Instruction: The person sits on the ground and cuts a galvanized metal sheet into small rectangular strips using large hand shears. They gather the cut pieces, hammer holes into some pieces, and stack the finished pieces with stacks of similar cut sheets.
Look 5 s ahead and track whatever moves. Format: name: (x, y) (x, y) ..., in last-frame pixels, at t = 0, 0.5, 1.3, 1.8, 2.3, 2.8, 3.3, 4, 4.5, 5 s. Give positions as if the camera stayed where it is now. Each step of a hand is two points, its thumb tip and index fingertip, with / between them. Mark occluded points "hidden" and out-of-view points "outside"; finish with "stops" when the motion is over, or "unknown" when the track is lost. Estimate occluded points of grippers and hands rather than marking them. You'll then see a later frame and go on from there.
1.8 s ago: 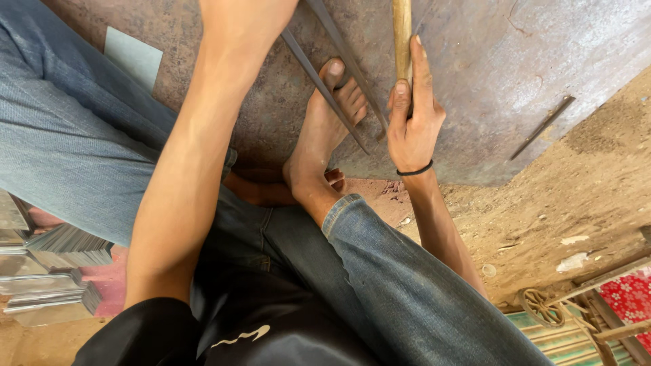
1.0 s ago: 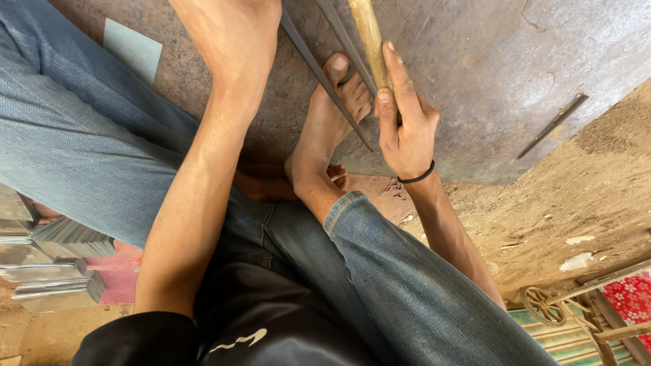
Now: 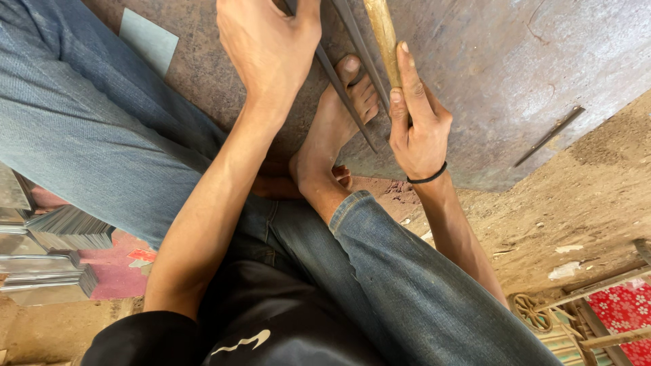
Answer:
large hand shears: (338, 56) (338, 56) (338, 56) (338, 56) (338, 56) (338, 56) (338, 56) outside outside outside
wooden-handled hammer: (384, 41) (395, 45) (400, 40) (402, 44) (419, 36) outside stops
right hand: (395, 88)/(408, 54) (402, 80)/(416, 42) (404, 71)/(415, 34) (406, 68)/(420, 36) (423, 61)/(437, 15) (375, 50)/(399, 34) (386, 17)/(399, 1) (330, 76)/(361, 32) (355, 8)/outside (376, 32)/(391, 10)

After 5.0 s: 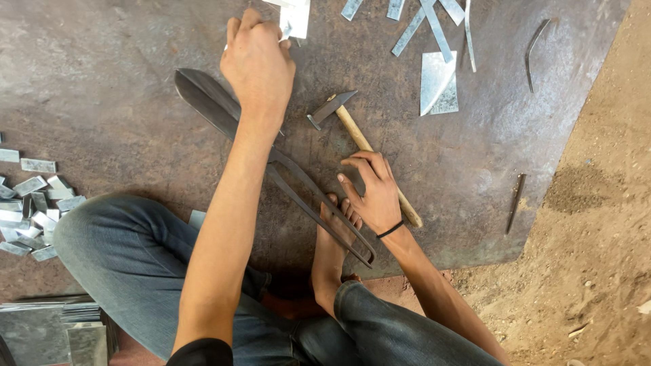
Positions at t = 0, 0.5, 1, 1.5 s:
narrow shiny metal strip: (286, 33) (259, 79) (248, 67) (248, 70)
left hand: (285, 44)/(277, 38) (240, 98)/(233, 78) (215, 55)/(208, 46) (219, 55)/(217, 50)
right hand: (341, 176)/(346, 163) (341, 156)/(343, 145) outside outside

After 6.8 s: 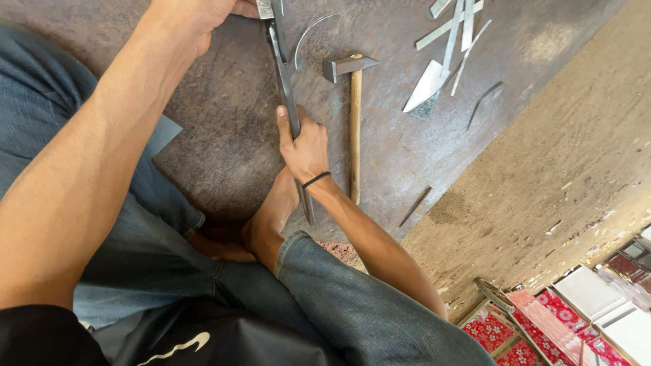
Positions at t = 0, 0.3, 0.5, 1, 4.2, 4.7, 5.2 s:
large hand shears: (282, 71) (266, 56) (281, 107) (281, 107) (252, 76) (248, 63) (248, 56)
galvanized metal strip: hidden hidden (308, 24) (325, 67) hidden hidden hidden
right hand: (281, 109)/(288, 124) (274, 120)/(292, 118) (340, 91)/(369, 64) (331, 91)/(352, 71) (256, 146)/(283, 127) stops

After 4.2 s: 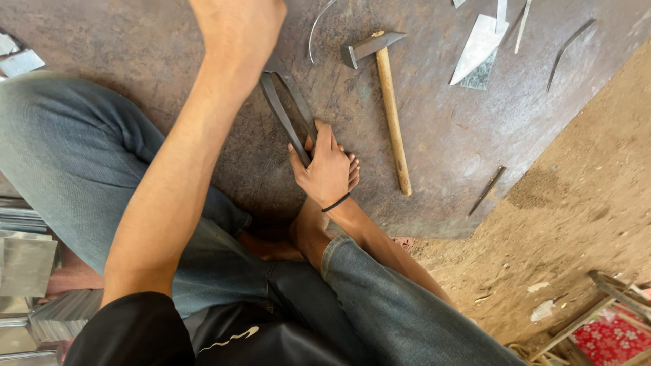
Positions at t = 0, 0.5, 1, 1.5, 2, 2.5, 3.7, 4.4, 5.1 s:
large hand shears: (279, 79) (272, 67) (270, 61) (291, 102) (291, 102) (291, 102) (272, 77) (295, 40) (292, 42)
galvanized metal strip: hidden hidden hidden (353, 27) (356, 55) (358, 67) hidden outside outside
right hand: (293, 148)/(317, 124) (293, 147)/(316, 123) (288, 149)/(316, 120) (353, 73)/(350, 70) (365, 80)/(366, 77) (368, 81)/(368, 80) (300, 156)/(303, 145) (329, 161)/(328, 146) (312, 151)/(315, 124)

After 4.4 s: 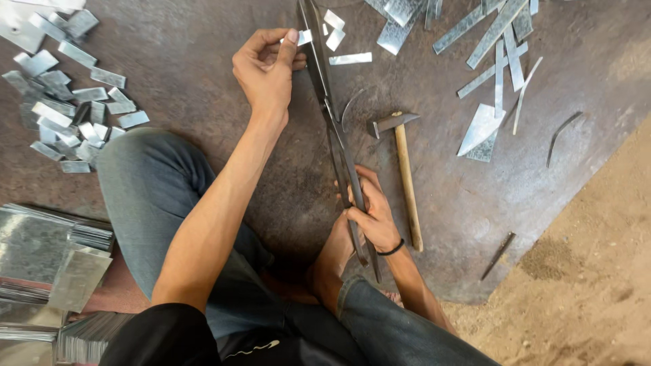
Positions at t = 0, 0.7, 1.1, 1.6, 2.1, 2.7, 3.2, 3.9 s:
large hand shears: (330, 114) (327, 115) (308, 123) (301, 110) (305, 116) (293, 107) (291, 98) (302, 108)
galvanized metal strip: (299, 38) (302, 43) (278, 42) hidden hidden hidden hidden hidden
long galvanized metal strip: (495, 34) (495, 34) (495, 34) (495, 34) (495, 34) (495, 34) (482, 36) outside
left hand: (292, 34)/(293, 37) (300, 42)/(298, 42) (277, 39)/(275, 36) (176, 44)/(172, 40) outside (436, 47)/(434, 27) (428, 42)/(434, 18) outside
right hand: (349, 212)/(349, 199) (334, 202)/(339, 179) (320, 182)/(328, 178) (312, 193)/(333, 179) (313, 187)/(334, 172) (306, 193)/(327, 173) (308, 193)/(327, 174) (317, 196)/(330, 178)

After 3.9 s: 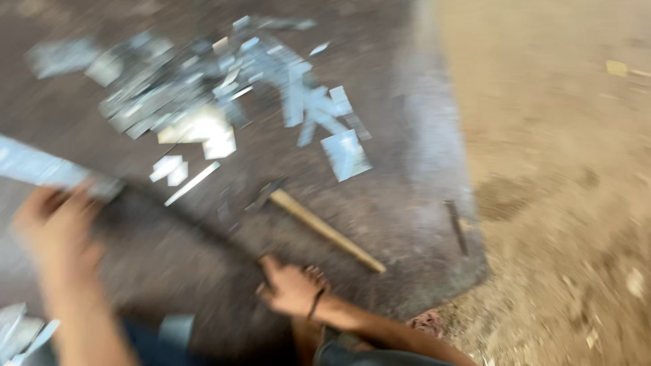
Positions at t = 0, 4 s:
large hand shears: (203, 230) (249, 228)
long galvanized metal strip: (46, 168) (173, 216)
left hand: (85, 198)/(69, 190) (163, 190)/(165, 199)
right hand: (263, 289)/(268, 266) (268, 261)/(283, 257)

